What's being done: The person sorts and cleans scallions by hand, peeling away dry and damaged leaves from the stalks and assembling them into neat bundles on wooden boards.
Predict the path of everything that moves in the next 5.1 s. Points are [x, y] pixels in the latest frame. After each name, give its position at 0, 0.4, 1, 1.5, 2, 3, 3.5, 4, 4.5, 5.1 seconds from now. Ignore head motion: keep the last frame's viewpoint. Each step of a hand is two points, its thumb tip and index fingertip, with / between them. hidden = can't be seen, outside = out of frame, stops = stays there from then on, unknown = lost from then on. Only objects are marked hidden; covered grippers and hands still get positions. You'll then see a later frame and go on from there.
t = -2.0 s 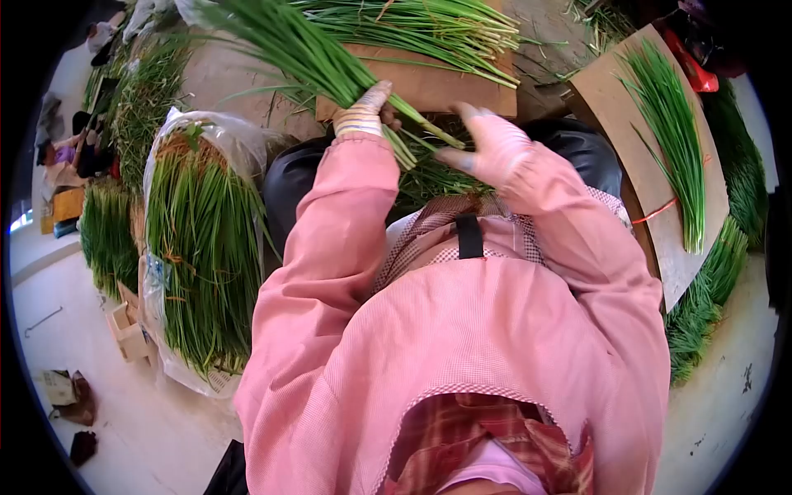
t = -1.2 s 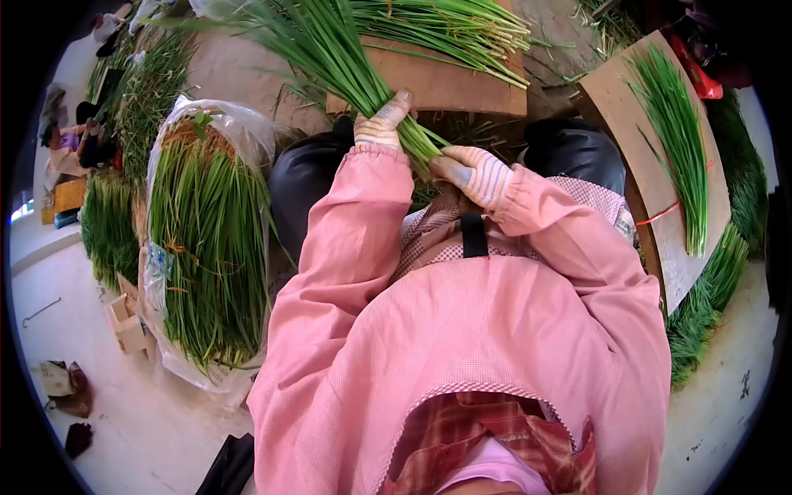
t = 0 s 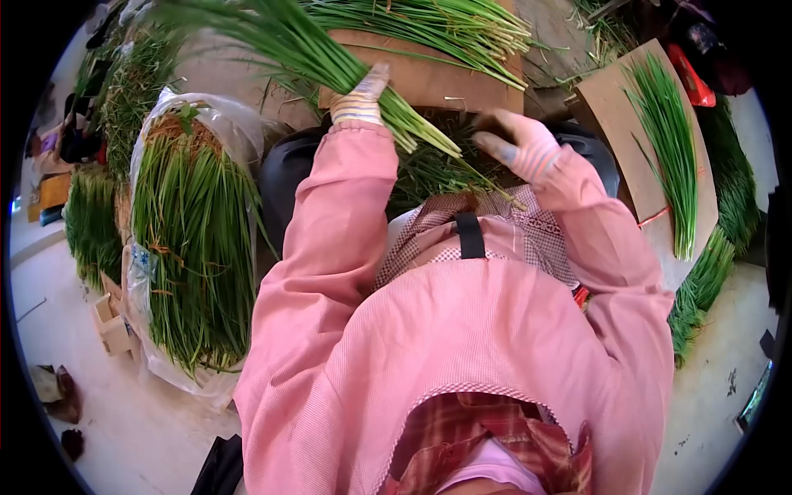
thick bunch of green scallions: [324, 62] [350, 74] [360, 81] [355, 82] [318, 89] [319, 84] [254, 73] [349, 97] [365, 84] [411, 46]
left hand: [372, 50]/[371, 54] [400, 80]/[395, 80] [416, 107]/[407, 100] [412, 99]/[407, 96] [380, 80]/[378, 81] [378, 74]/[380, 82] [311, 44]/[308, 49] [389, 80]/[396, 83] [414, 91]/[397, 79] [422, 86]/[434, 80]
right hand: [477, 146]/[478, 133] [447, 141]/[441, 142] [443, 152]/[435, 142] [436, 136]/[429, 132] [453, 125]/[451, 107] [439, 137]/[441, 127] [605, 249]/[601, 214] [475, 87]/[465, 83] [449, 108]/[444, 105] [422, 116]/[430, 81]

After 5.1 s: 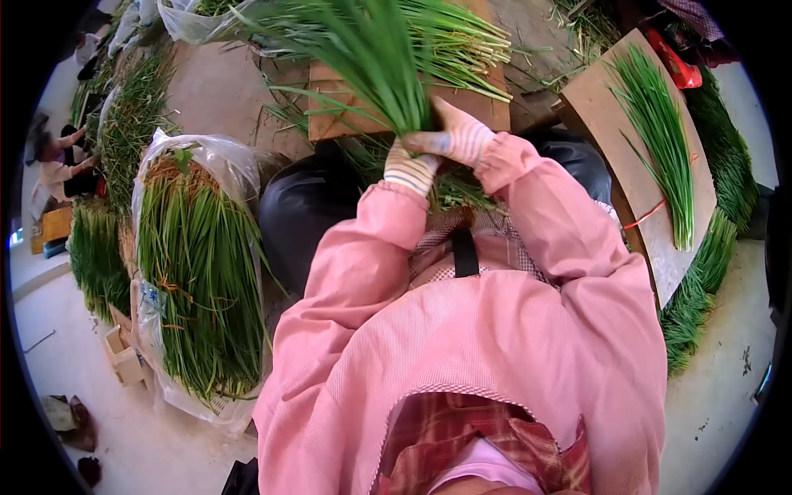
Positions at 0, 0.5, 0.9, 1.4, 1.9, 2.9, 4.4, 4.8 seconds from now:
thick bunch of green scallions: [390, 74] [416, 20] [330, 50] [590, 64] [643, 133] [659, 138] stops
left hand: [407, 111]/[418, 102] [378, 23]/[416, 20] [413, 58]/[406, 44] [675, 139]/[669, 121] [520, 96]/[523, 79] [478, 188]/[476, 168] [435, 188]/[424, 176] [410, 180]/[409, 173]
right hand: [408, 143]/[413, 105] [377, 37]/[382, 14] [448, 52]/[445, 17] [658, 220]/[676, 189] [683, 229]/[694, 209] [491, 100]/[495, 95] [428, 105]/[422, 108] [442, 145]/[442, 149]

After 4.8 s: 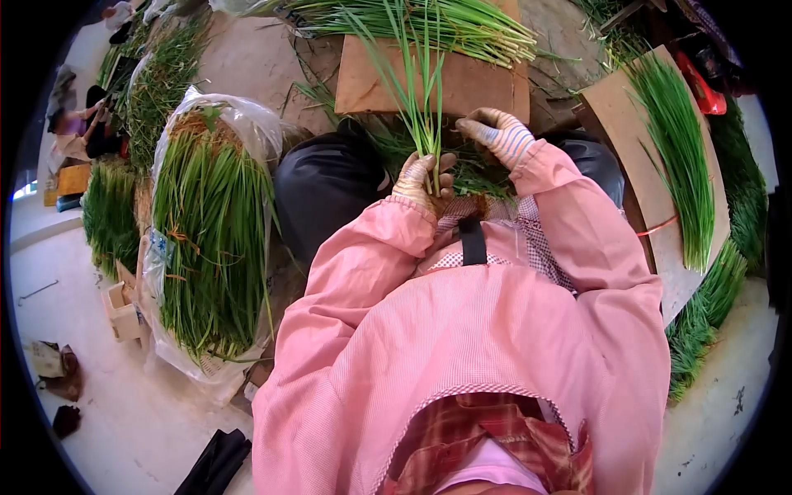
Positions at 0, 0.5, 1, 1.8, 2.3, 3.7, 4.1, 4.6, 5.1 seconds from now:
loose bunch of green scallions: [421, 105] [422, 123] [365, 93] [418, 88] [446, 109] [301, 15] [374, 68] [406, 78] [397, 117]
left hand: [427, 157]/[427, 151] [439, 133]/[441, 130] [402, 88]/[393, 90] [440, 116]/[433, 124] [456, 158]/[456, 156] [395, 26]/[396, 18] [415, 68]/[415, 67] [451, 101]/[454, 102] [432, 151]/[434, 153]
right hand: [460, 125]/[460, 130] [448, 173]/[441, 162] [471, 126]/[465, 127] [481, 134]/[474, 149] [478, 162]/[473, 160] [486, 141]/[487, 135] [497, 62]/[505, 38] [491, 64]/[491, 42] [472, 95]/[472, 87]

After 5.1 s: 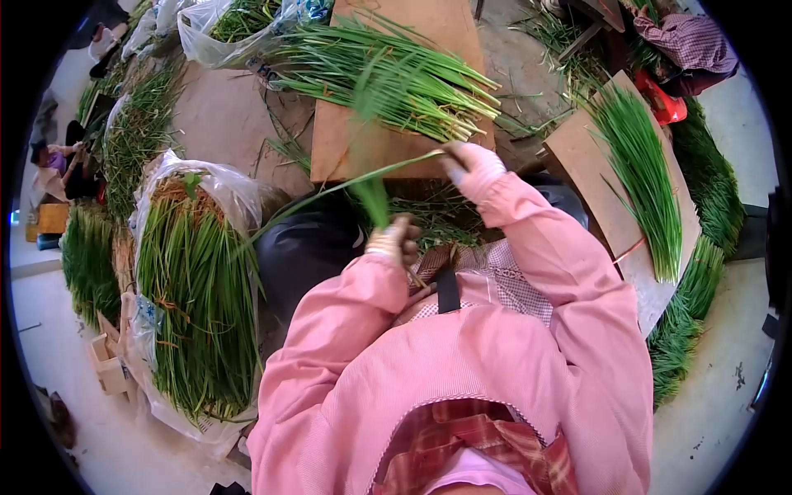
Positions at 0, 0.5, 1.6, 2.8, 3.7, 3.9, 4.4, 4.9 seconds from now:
loose bunch of green scallions: [371, 186] [211, 157] [351, 158] [364, 207] [378, 201] [380, 199] [401, 176] [385, 171]
left hand: [406, 218]/[408, 218] [248, 126]/[256, 117] [391, 155]/[402, 154] [423, 239]/[417, 230] [387, 207]/[407, 202] [396, 202]/[407, 199] [415, 203]/[414, 192] [420, 214]/[425, 196]
right hand: [443, 162]/[442, 154] [501, 112]/[501, 103] [459, 85]/[453, 94] [399, 211]/[395, 206] [437, 231]/[434, 237] [438, 251]/[434, 251] [450, 224]/[448, 229] [434, 231]/[427, 229]

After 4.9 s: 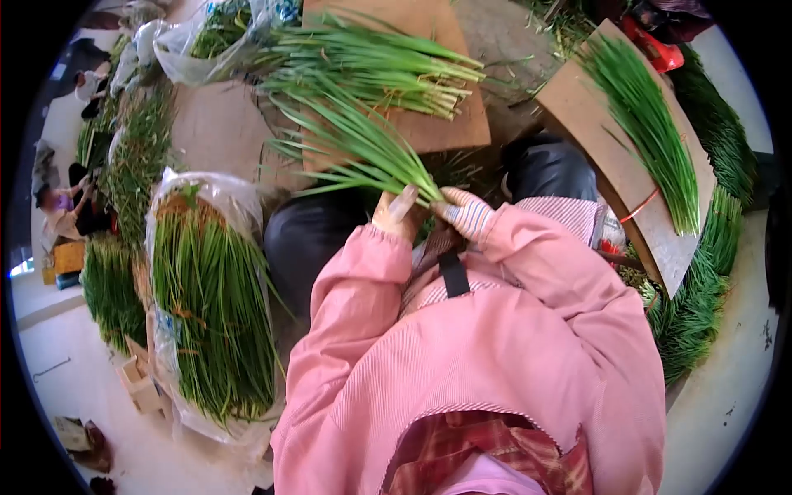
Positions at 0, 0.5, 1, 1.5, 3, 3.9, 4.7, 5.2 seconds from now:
loose bunch of green scallions: [371, 151] [261, 142] [302, 131] [317, 128] [307, 114] [275, 132] [325, 154] [329, 143]
left hand: [411, 188]/[416, 170] [354, 132]/[355, 122] [365, 128]/[366, 121] [360, 122]/[358, 111] [345, 121]/[346, 116] [330, 129]/[324, 121] [376, 160]/[374, 158] [395, 162]/[386, 163]
right hand: [430, 204]/[425, 203] [474, 52]/[471, 46] outside [424, 71]/[421, 70] [446, 70]/[447, 57] [431, 67]/[424, 57] [422, 151]/[418, 157] [412, 176]/[408, 174]

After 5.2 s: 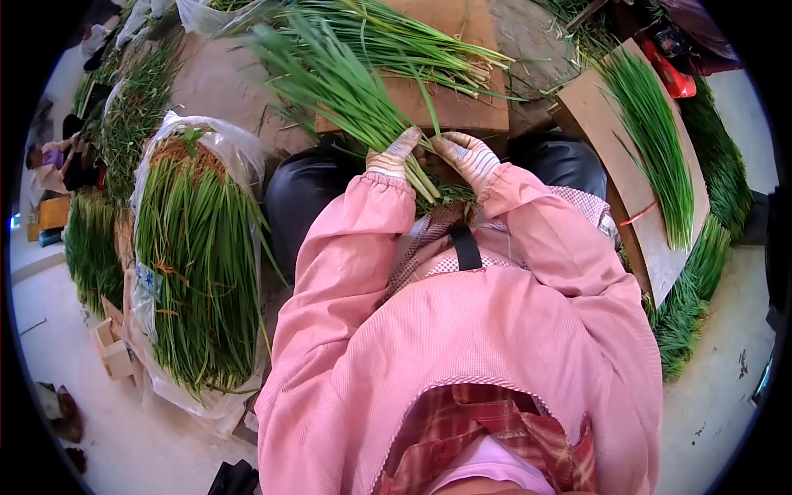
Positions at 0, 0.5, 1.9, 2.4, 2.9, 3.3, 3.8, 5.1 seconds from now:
loose bunch of green scallions: [353, 101] [306, 100] [269, 109] [323, 87] [306, 94] [359, 98] [373, 88] [318, 98]
left hand: [418, 130]/[407, 130] [376, 110]/[366, 110] [342, 115]/[320, 112] [376, 107]/[367, 94] [355, 108]/[358, 108] [402, 122]/[406, 133] [424, 131]/[418, 125] [373, 109]/[366, 118]
right hand: [433, 146]/[429, 145] [479, 178]/[485, 176] [459, 186]/[465, 178] [475, 67]/[480, 58] [500, 28]/[498, 41] [452, 158]/[448, 147] [428, 152]/[426, 143] [492, 175]/[496, 146]

